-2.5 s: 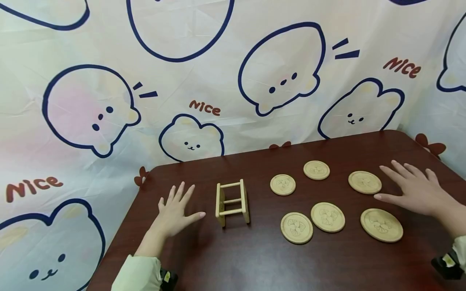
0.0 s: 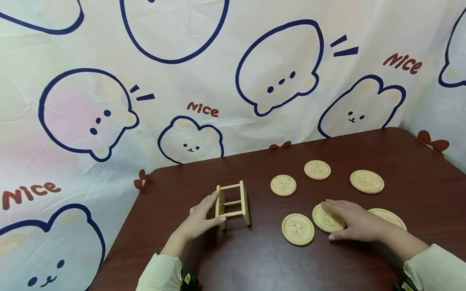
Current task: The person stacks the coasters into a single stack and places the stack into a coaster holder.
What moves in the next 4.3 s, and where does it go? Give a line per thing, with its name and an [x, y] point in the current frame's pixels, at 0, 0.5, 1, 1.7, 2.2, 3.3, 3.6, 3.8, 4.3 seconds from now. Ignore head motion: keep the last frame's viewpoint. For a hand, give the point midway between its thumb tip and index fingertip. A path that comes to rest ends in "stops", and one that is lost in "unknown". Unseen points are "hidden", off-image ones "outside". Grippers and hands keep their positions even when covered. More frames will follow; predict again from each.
round wooden coaster: [328, 218] [328, 219] [328, 219] [328, 214] [330, 207] [331, 202] stops
right hand: [320, 220] [320, 218] [320, 217] [321, 213] [323, 207] [325, 200] [324, 200] [323, 199] [320, 199]

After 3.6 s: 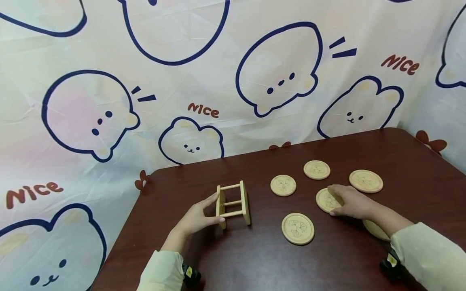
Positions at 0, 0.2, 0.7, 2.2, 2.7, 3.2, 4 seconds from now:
right hand: [324, 199] [323, 199] [319, 198] [295, 223] [291, 228] stops

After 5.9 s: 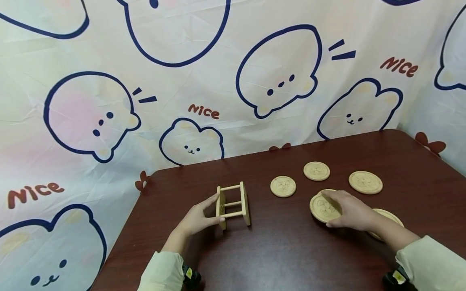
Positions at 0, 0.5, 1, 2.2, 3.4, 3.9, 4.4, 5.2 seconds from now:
round wooden coaster: [325, 209] [330, 203] [333, 201] [328, 199] [325, 198] [328, 193] stops
right hand: [318, 208] [324, 203] [328, 201] [324, 198] [319, 194] [310, 192] [296, 191] [279, 186]

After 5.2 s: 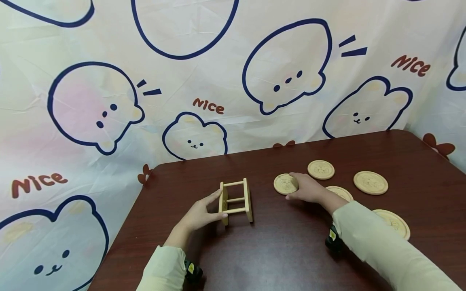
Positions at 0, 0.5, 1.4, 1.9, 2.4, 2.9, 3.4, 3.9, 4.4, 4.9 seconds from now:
round wooden coaster: [286, 184] [286, 184] [285, 184] [286, 184] [288, 182] [293, 181] [303, 186] [316, 189] [328, 191] [335, 194]
right hand: [283, 184] [281, 182] [278, 183] [280, 184] [282, 182] [288, 181] [296, 185] [311, 189] [322, 191] [329, 193]

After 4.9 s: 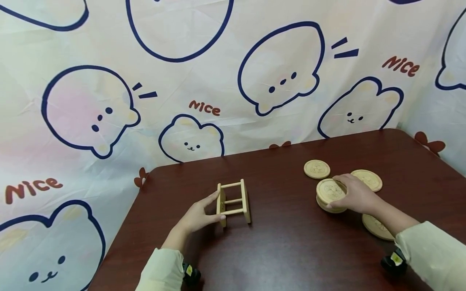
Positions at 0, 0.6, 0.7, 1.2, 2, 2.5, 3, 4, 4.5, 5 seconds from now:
right hand: [325, 191] [328, 194] [328, 194] [327, 195] [325, 195] [330, 193] [339, 194] [359, 207] [364, 213] [369, 220]

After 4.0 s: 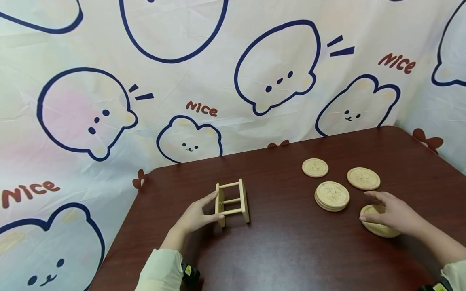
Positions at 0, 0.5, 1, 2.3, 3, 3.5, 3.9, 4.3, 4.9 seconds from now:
round wooden coaster: [379, 222] [379, 222] [378, 220] [376, 214] [370, 202] [357, 197] [346, 193] [340, 192] [334, 192]
right hand: [358, 205] [363, 211] [368, 217] [369, 214] [363, 202] [348, 198] [338, 193] [333, 193] [328, 193]

